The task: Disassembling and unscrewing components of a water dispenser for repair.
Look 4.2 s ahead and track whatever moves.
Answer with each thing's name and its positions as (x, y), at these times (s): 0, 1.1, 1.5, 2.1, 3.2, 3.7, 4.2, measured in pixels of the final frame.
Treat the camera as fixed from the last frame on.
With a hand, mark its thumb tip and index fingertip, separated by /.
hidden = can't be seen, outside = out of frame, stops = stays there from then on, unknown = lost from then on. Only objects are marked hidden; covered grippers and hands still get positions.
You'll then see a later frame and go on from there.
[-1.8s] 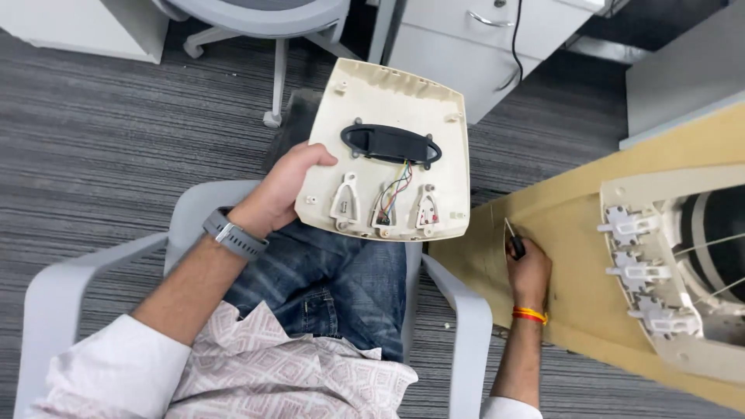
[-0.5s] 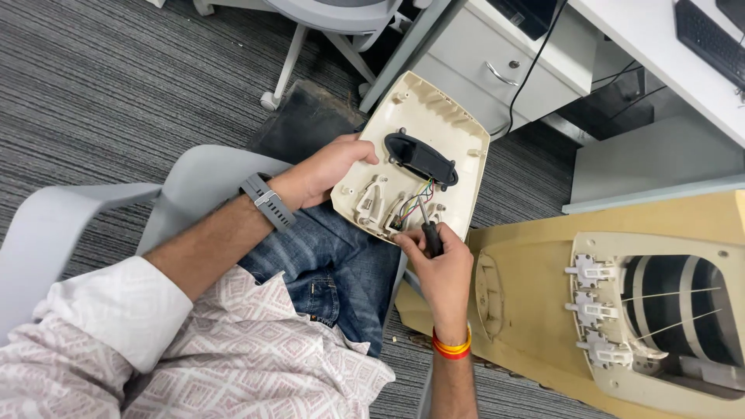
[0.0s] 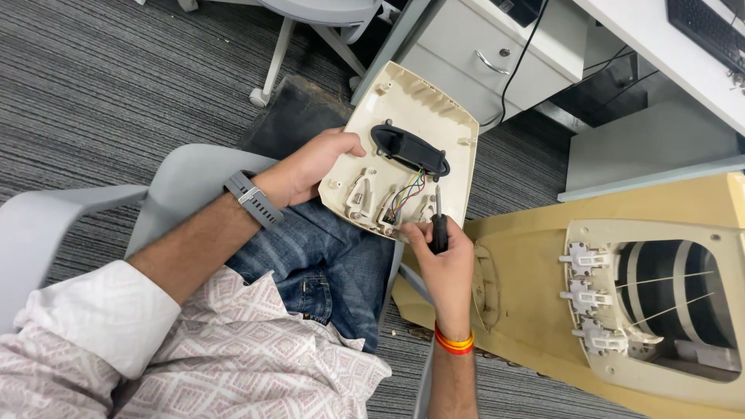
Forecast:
cream plastic dispenser front panel: (403, 154) (407, 155) (385, 159) (350, 165) (418, 157) (413, 151) (413, 149)
black-handled screwdriver: (439, 225) (506, 248) (554, 322) (491, 284) (442, 247) (428, 239) (431, 239)
left hand: (360, 149)/(378, 145) (360, 150)/(378, 149) (334, 152)/(349, 147) (298, 152)/(309, 162) (372, 153)/(390, 148) stops
right hand: (408, 227)/(429, 245) (474, 242)/(486, 261) (544, 311)/(550, 327) (495, 290)/(495, 281) (425, 244)/(440, 239) (411, 236)/(425, 232) (416, 233)/(431, 229)

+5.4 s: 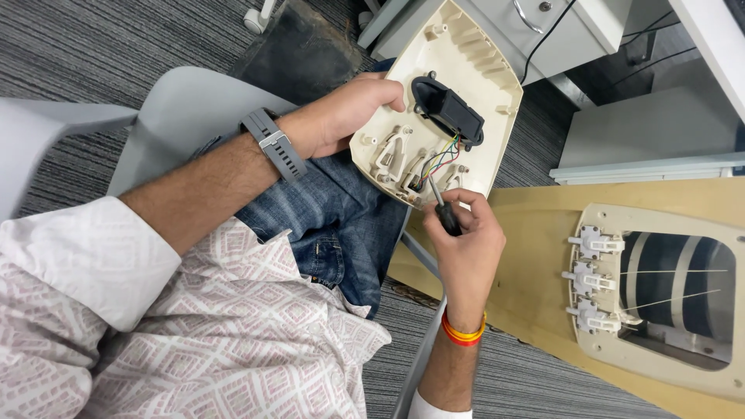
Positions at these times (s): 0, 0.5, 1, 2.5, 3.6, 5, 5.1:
black-handled screwdriver: (443, 212) (440, 207) (455, 213) (436, 188) (440, 191) (425, 191) (423, 191)
left hand: (401, 102)/(410, 103) (401, 104)/(414, 103) (401, 103)/(412, 101) (406, 109)/(425, 102) (406, 106)/(422, 100) (408, 115)/(425, 100) (411, 118)/(428, 98)
right hand: (428, 207)/(443, 200) (426, 197)/(444, 192) (435, 206)/(455, 198) (407, 198)/(426, 184) (409, 199)/(427, 192) (397, 199)/(416, 187) (395, 197)/(415, 187)

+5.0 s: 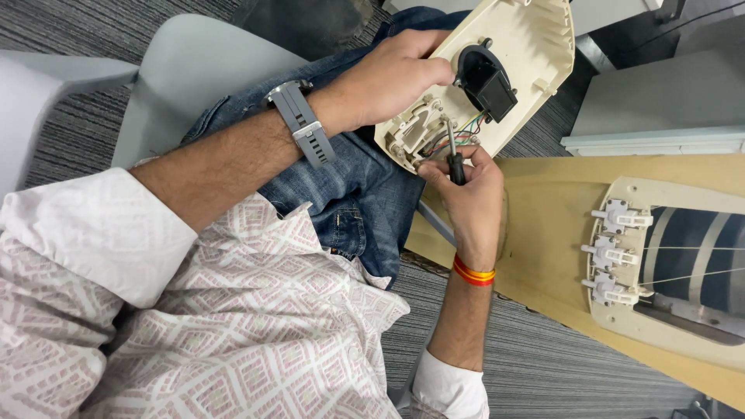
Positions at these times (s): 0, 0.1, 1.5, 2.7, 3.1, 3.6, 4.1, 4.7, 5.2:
black-handled screwdriver: (454, 161) (451, 161) (472, 169) (465, 218) stops
right hand: (423, 169)/(444, 156) (421, 166)/(443, 156) (451, 175)/(458, 168) (457, 219)/(470, 207) stops

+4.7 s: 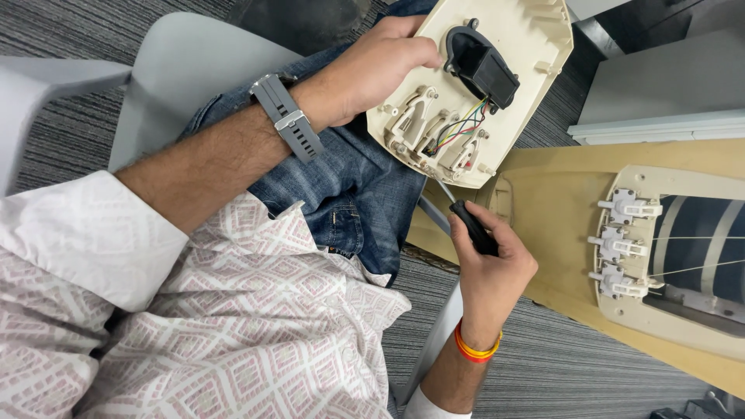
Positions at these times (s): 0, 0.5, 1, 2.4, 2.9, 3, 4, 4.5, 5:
black-handled screwdriver: (464, 215) (467, 217) (461, 214) (448, 206) (446, 197) (443, 196) (437, 191) (440, 188) (441, 201)
left hand: (436, 55)/(454, 47) (435, 56)/(454, 49) (436, 57)/(453, 53) (442, 65)/(459, 48) (446, 67)/(471, 37) (445, 66)/(470, 37) (449, 65)/(474, 26) (445, 65)/(470, 31) (447, 67)/(470, 34)
right hand: (455, 217)/(470, 204) (456, 217)/(472, 204) (452, 214)/(469, 201) (443, 210)/(465, 200) (433, 201)/(453, 191) (437, 204)/(456, 191) (425, 191)/(438, 209) (437, 196)/(452, 182) (423, 211)/(445, 192)

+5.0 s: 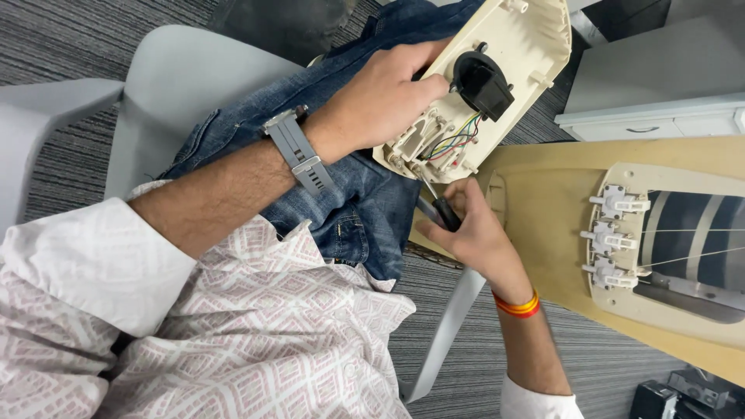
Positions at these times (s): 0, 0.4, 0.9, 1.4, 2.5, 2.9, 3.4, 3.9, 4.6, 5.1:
cream plastic dispenser front panel: (477, 85) (482, 84) (477, 89) (484, 106) (570, 167) (668, 285) (667, 286) (733, 293) (738, 276) (744, 276)
black-handled screwdriver: (441, 206) (447, 196) (438, 200) (456, 220) (563, 283) (597, 351) (617, 418) (731, 417) (711, 378) (715, 355)
left hand: (444, 78)/(465, 44) (447, 83)/(472, 39) (444, 83)/(465, 47) (448, 90)/(467, 59) (532, 181)/(535, 150) (599, 323)/(658, 299) (656, 244)/(673, 190) (698, 217)/(704, 190) (713, 211)/(707, 175) (731, 228)/(704, 178)
right hand: (424, 217)/(445, 197) (432, 198)/(441, 186) (433, 205)/(450, 191) (469, 194)/(458, 227) (520, 269)/(569, 244) (589, 311)/(584, 346) (614, 372)/(608, 399) (733, 375)/(712, 399) (732, 339)/outside (739, 325)/(724, 358)

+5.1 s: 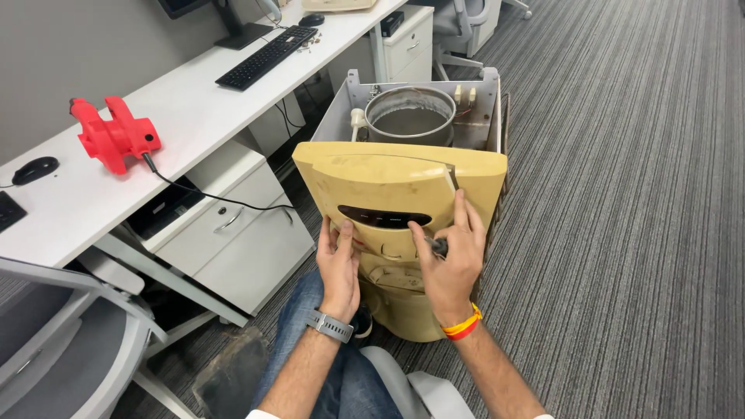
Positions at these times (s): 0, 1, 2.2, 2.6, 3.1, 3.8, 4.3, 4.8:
black-handled screwdriver: (438, 246) (433, 244) (371, 148) (381, 143) (410, 138) (390, 375) (374, 332) (343, 305)
left hand: (347, 224)/(331, 211) (346, 211)/(326, 206) (334, 207)/(343, 206) (340, 204)/(292, 188) (390, 171)/(377, 155) (368, 162)/(365, 158) stops
right hand: (414, 228)/(439, 242) (417, 227)/(439, 241) (358, 153)/(397, 154) (371, 144)/(405, 150) (399, 140)/(422, 152) (374, 348)/(386, 331) (377, 329)/(378, 310) (348, 309)/(350, 291)

